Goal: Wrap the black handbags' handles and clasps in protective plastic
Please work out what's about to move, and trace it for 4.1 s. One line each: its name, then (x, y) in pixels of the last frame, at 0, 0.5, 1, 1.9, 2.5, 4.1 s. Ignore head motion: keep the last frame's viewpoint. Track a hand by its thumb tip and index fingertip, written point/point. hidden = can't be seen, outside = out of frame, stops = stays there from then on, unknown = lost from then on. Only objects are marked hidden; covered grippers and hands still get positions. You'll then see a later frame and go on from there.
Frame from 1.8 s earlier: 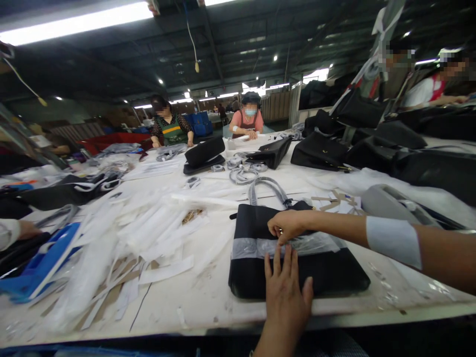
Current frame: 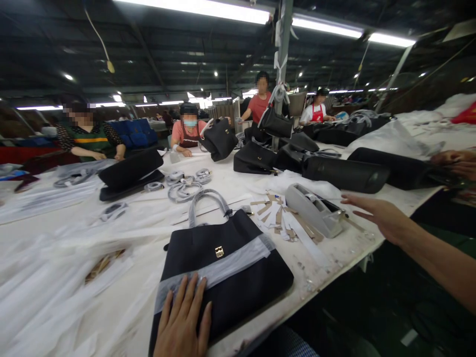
black handbag with gold clasp and wrapped handles: (221, 272) (221, 272) (221, 272) (221, 272) (221, 272) (234, 280)
piece of clear tape: hidden (341, 228) (174, 288) (178, 284) hidden (186, 296)
left hand: (206, 307)/(205, 278) (200, 307)/(194, 278) (136, 323)/(141, 300) (181, 304)/(185, 279) (196, 301)/(196, 275) (169, 322)/(160, 289)
right hand: (349, 199)/(342, 201) (342, 230)/(340, 232) (190, 279)/(198, 286) (181, 286)/(200, 291) (219, 313)/(202, 282) (276, 265)/(273, 248)

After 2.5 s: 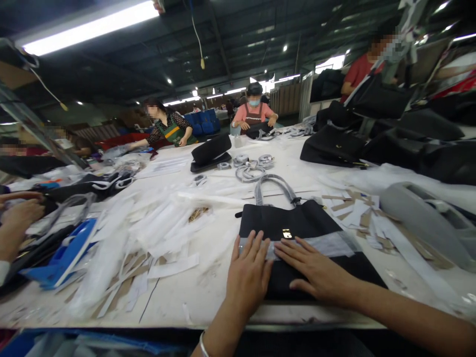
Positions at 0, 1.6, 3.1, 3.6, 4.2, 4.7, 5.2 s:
black handbag with gold clasp and wrapped handles: (297, 250) (299, 262) (274, 253) (274, 253) (290, 269) stops
white foam strip: hidden hidden outside (234, 337) (410, 213) (371, 198) (338, 207)
left hand: (269, 262)/(268, 242) (249, 267)/(242, 241) outside (164, 313)/(171, 315) (331, 220)/(339, 208) (325, 224)/(330, 218) (327, 213)/(330, 210)
right hand: (289, 281)/(273, 250) (365, 266)/(356, 249) unknown

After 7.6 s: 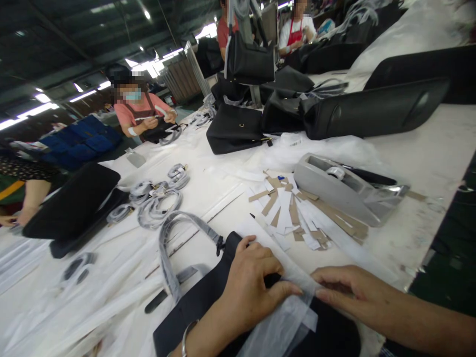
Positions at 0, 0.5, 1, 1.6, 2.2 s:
white foam strip: (294, 270) (299, 272) (312, 284) (317, 286) (307, 291)
left hand: (305, 289)/(284, 283) (303, 282)/(287, 278) (306, 287)/(284, 277) (296, 285)/(285, 262) (299, 299)/(282, 282)

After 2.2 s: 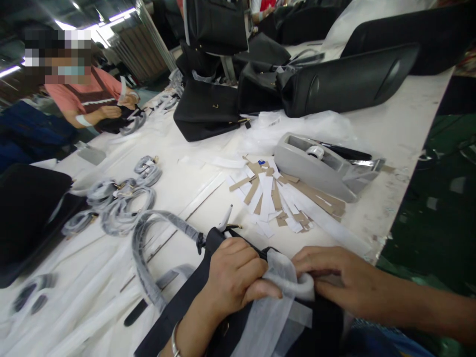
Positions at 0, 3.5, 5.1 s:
black handbag with gold clasp and wrapped handles: (249, 315) outside outside
right hand: (308, 282)/(290, 282) outside outside

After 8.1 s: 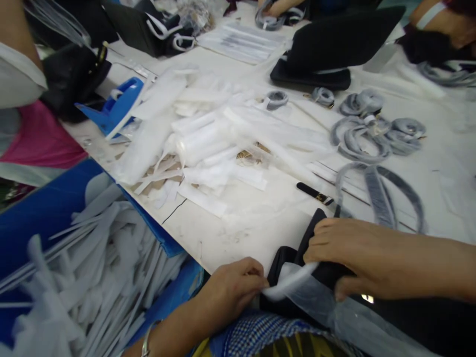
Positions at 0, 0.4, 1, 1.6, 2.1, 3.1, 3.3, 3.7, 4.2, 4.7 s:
black handbag with gold clasp and wrapped handles: hidden hidden (378, 328) (378, 328) (378, 328) (378, 328) (358, 290) (354, 281) (382, 281) (425, 300)
white foam strip: (290, 283) (292, 272) (313, 226) hidden hidden hidden hidden hidden hidden hidden
left hand: (260, 287)/(272, 291) (264, 272)/(274, 276) (304, 284)/(324, 268) (323, 308)/(361, 304) (344, 332)/(389, 341) (411, 194)/(397, 181) (385, 185)/(372, 176) (371, 176)/(363, 171) (431, 169)/(411, 171) outside/(457, 183)

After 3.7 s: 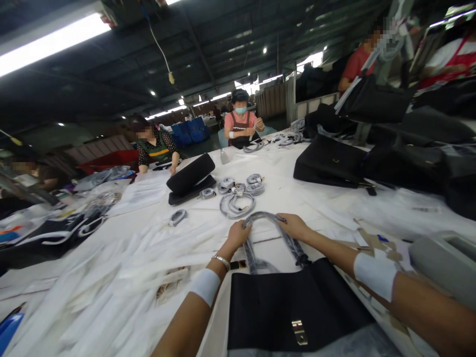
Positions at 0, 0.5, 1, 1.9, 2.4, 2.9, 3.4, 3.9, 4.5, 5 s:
black handbag with gold clasp and wrapped handles: (301, 327) (295, 310) (293, 312) (282, 259) (288, 323) outside outside outside outside outside
coiled plastic-wrapped strap: (255, 184) (255, 184) (255, 184) (259, 192) (284, 225) (285, 237) (294, 243) (300, 250) (294, 252) (287, 257)
left hand: (251, 224)/(248, 222) (259, 205)/(259, 208) (266, 201)/(265, 210) (281, 227)/(278, 231) (266, 208)/(265, 212) (293, 258)/(281, 245) (297, 259)/(291, 243) (284, 267)/(292, 247) (285, 271)/(283, 247) (281, 272)/(280, 250)
right hand: (277, 219)/(273, 216) (267, 204)/(266, 207) (273, 206)/(268, 200) (261, 194)/(260, 192) (300, 238)/(284, 235) (300, 248)/(296, 252) (293, 266)/(294, 261) (307, 275)/(292, 272) (311, 281)/(293, 274) (380, 283)/(374, 291)

